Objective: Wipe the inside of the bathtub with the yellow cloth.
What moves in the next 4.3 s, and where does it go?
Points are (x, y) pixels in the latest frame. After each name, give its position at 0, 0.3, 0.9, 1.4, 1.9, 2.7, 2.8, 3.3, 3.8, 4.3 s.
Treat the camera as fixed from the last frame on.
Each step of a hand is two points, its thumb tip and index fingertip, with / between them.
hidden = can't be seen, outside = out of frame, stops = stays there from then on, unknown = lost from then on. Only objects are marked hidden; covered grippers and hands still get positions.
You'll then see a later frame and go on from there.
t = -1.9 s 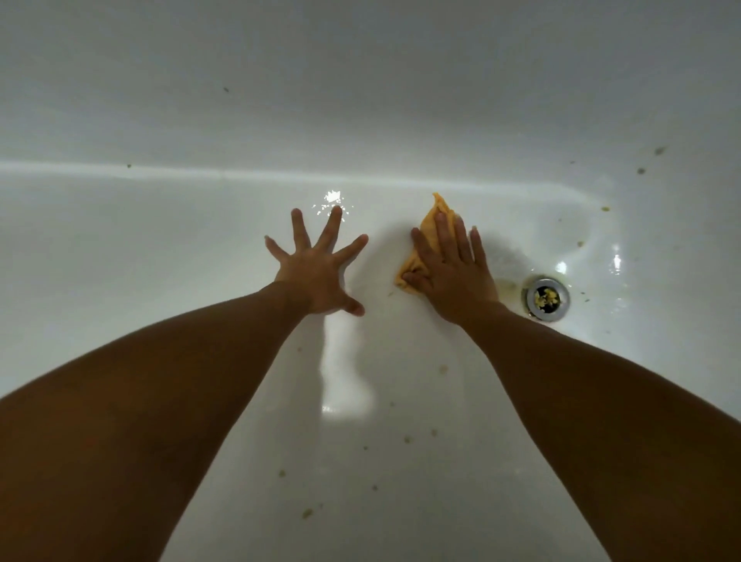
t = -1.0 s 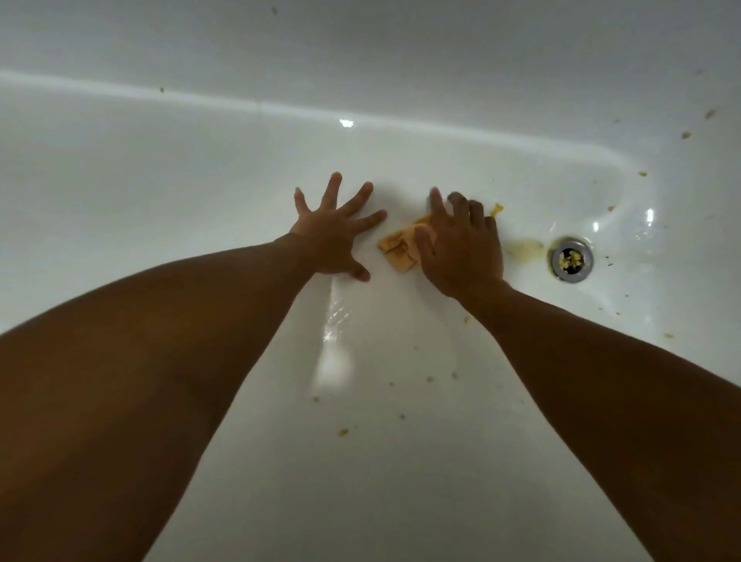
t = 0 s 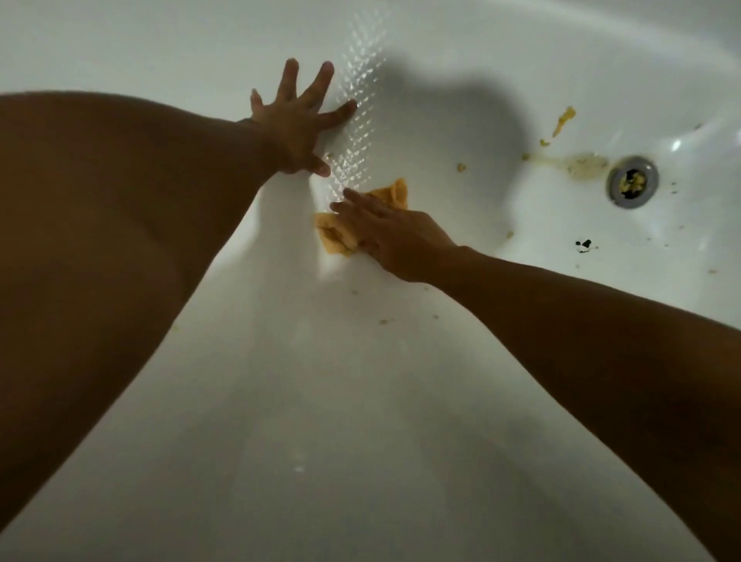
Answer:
yellow cloth: (359, 217) (342, 234) (306, 172) (305, 255) (333, 312) (345, 294) (336, 347) (302, 333) (289, 292) (315, 253)
left hand: (328, 175)/(352, 102) (340, 192)/(357, 126) (307, 205)/(309, 112) (281, 249)/(307, 170) (289, 265)/(317, 197) (291, 251)/(337, 188) (302, 270)/(340, 189) (302, 268)/(333, 201) (301, 267)/(327, 205) (304, 234)/(328, 195)
right hand: (360, 240)/(335, 203) (363, 246)/(358, 222) (324, 187)/(325, 182) (315, 261)/(320, 260) (341, 317)/(349, 315) (349, 295)/(347, 299) (345, 348)/(343, 345) (309, 335)/(310, 332) (286, 307)/(276, 288) (307, 270)/(304, 245)

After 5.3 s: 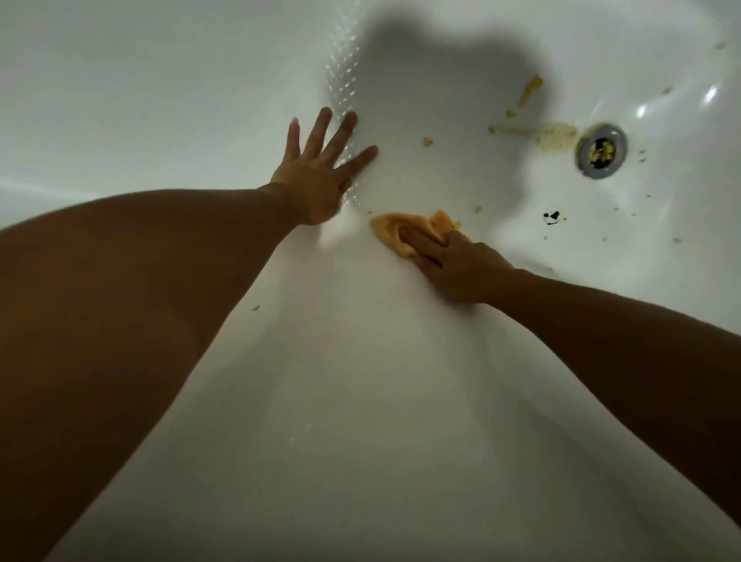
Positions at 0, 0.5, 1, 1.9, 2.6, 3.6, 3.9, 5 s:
yellow cloth: (415, 229) (373, 183) (441, 113) outside (544, 46) (453, 36) (470, 126) (395, 191)
left hand: (346, 182)/(370, 140) (349, 152)/(360, 109) (395, 121)/(400, 72) (449, 90)/(461, 48) (378, 90)/(397, 53) (365, 89)/(378, 43) (368, 89)/(379, 39) (383, 144)/(399, 103)
right hand: (409, 251)/(402, 224) (350, 207)/(339, 181) (422, 144)/(429, 96) (578, 30)/(595, 1) (512, 60)/(509, 53) (438, 73)/(437, 64) (452, 136)/(449, 133) (392, 198)/(385, 171)

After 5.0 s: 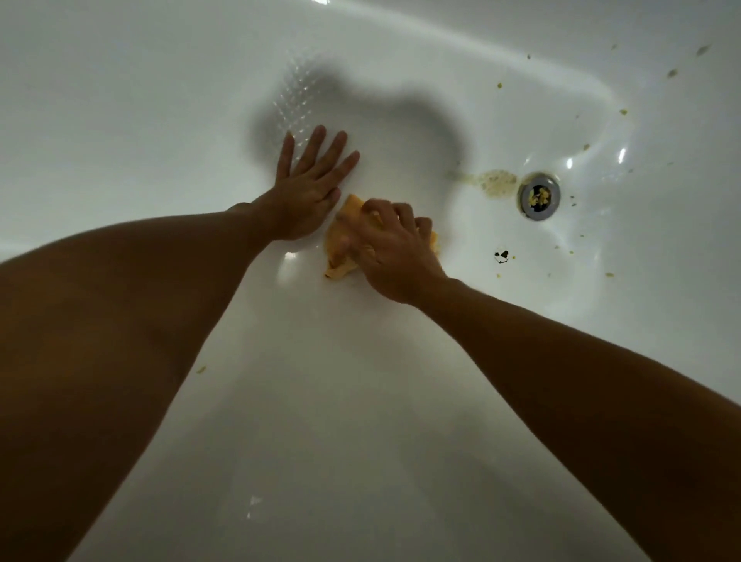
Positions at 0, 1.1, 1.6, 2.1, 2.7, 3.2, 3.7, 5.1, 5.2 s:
yellow cloth: (353, 235) (424, 256) (502, 253) (538, 256) (479, 299) (470, 325) (464, 318) hidden hidden
left hand: (339, 189)/(354, 151) (359, 189)/(358, 152) (462, 283)/(478, 253) (510, 279)/(513, 252) (469, 313)/(459, 304) (457, 326)/(451, 317) (452, 325)/(452, 312) unknown
right hand: (350, 243)/(343, 216) (418, 278)/(408, 240) (498, 269)/(497, 228) (547, 275)/(551, 237) (494, 301)/(497, 295) (473, 281)/(461, 302) (465, 305)/(452, 311) unknown

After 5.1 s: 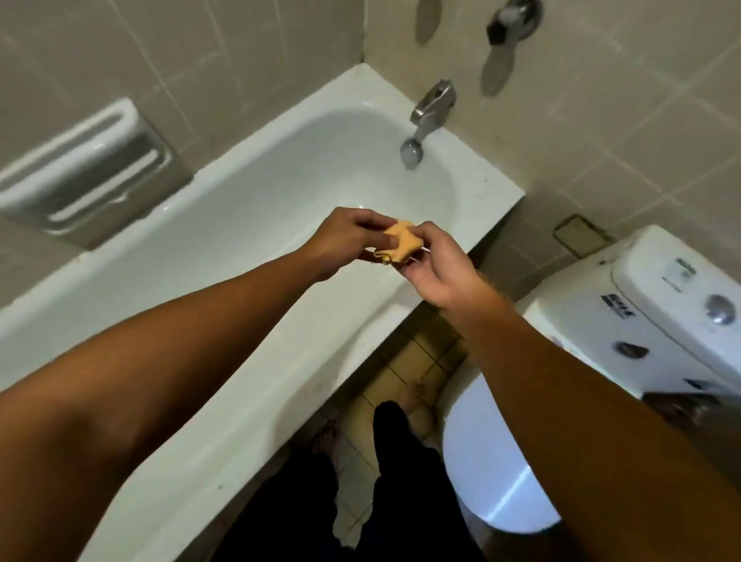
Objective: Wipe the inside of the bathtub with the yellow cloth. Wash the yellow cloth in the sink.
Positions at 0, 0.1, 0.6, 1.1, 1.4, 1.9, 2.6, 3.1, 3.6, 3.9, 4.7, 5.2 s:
yellow cloth: (401, 242) (455, 262) outside hidden hidden outside outside outside outside outside outside outside
left hand: (394, 246)/(394, 229) (447, 266)/(449, 247) outside unknown
right hand: (408, 234)/(397, 231) (465, 252)/(450, 246) outside unknown

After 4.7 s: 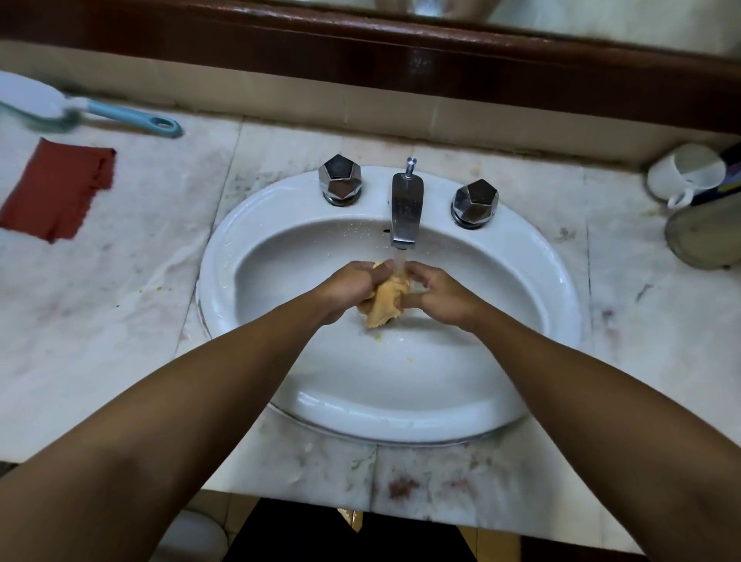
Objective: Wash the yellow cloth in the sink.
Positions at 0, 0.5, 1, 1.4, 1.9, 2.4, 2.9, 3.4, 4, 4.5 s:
yellow cloth: (386, 298) (380, 291) (380, 308) (393, 305) (395, 292) (404, 277) (398, 274) (407, 274) hidden hidden
left hand: (392, 262)/(394, 286) (378, 276)/(356, 295) (400, 271)/(400, 286) (387, 261)/(383, 280) (379, 254)/(400, 281) (394, 257)/(395, 251) (397, 287)/(390, 276) (381, 284)/(403, 279) (384, 296)/(388, 282) (377, 326)/(371, 333)
right hand: (395, 306)/(390, 276) (401, 276)/(394, 282) (390, 316)/(388, 299) (402, 288)/(395, 288) (385, 262)/(380, 268) (386, 306)/(401, 281) (392, 287)/(394, 280) (382, 293)/(385, 282) (380, 324)/(391, 319) (388, 313)/(397, 303)

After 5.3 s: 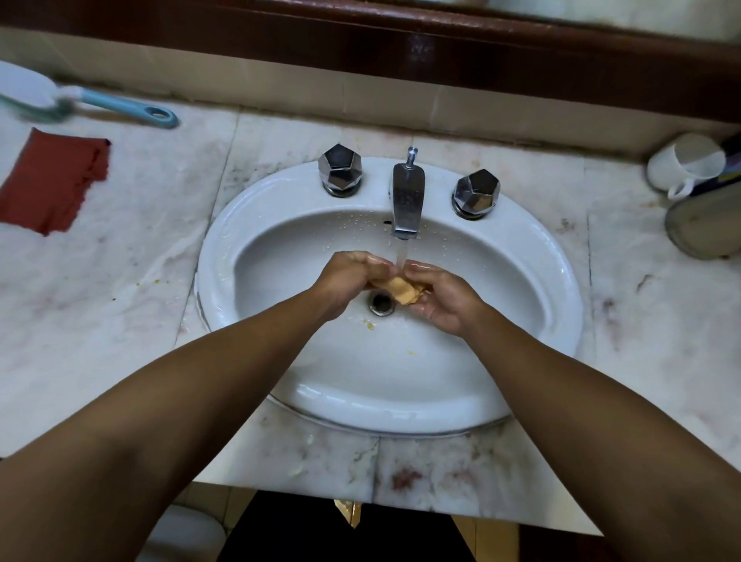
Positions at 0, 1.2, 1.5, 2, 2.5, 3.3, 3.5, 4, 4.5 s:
yellow cloth: (399, 290) (399, 275) (408, 296) (398, 286) (389, 278) (387, 272) (387, 270) (386, 266) (385, 287)
left hand: (395, 278)/(392, 271) (382, 266)/(397, 256) (389, 305)/(414, 257) (378, 290)/(374, 282) (393, 299)/(391, 299) (380, 273)/(375, 267) (381, 282)/(376, 278) (388, 284)/(381, 275) (388, 259)/(396, 267)
right hand: (401, 277)/(398, 269) (384, 295)/(385, 282) (387, 304)/(399, 299) (386, 296)/(393, 291) (397, 280)/(398, 273) (382, 295)/(397, 295) (386, 285)/(389, 279) (387, 280)/(385, 261) (414, 259)/(408, 247)

